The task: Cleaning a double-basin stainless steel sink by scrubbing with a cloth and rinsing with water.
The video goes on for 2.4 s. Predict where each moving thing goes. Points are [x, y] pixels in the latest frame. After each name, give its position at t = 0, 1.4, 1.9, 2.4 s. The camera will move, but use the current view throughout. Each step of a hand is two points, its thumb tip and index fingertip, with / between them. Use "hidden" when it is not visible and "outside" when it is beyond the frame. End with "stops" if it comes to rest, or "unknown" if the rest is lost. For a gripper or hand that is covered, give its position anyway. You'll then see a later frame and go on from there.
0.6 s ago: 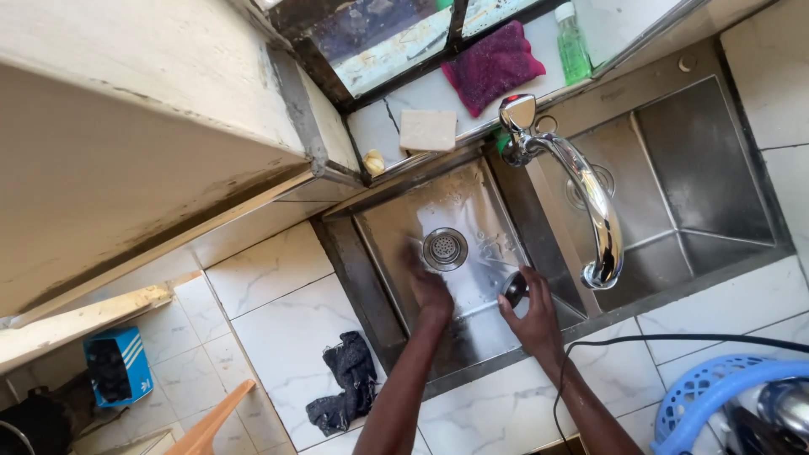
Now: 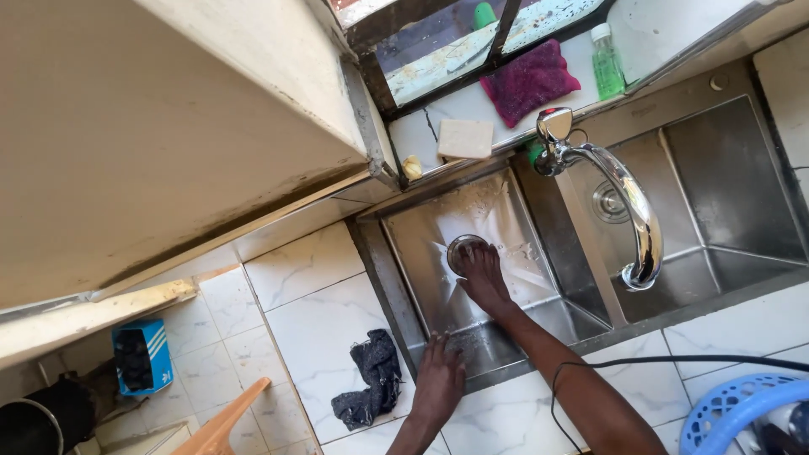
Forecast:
left hand: [463, 367]/[463, 350] [478, 345]/[468, 315] [538, 342]/[516, 320] outside/[439, 417]
right hand: [461, 282]/[462, 248] [470, 274]/[463, 244] [550, 387]/[532, 330] outside/[589, 427]

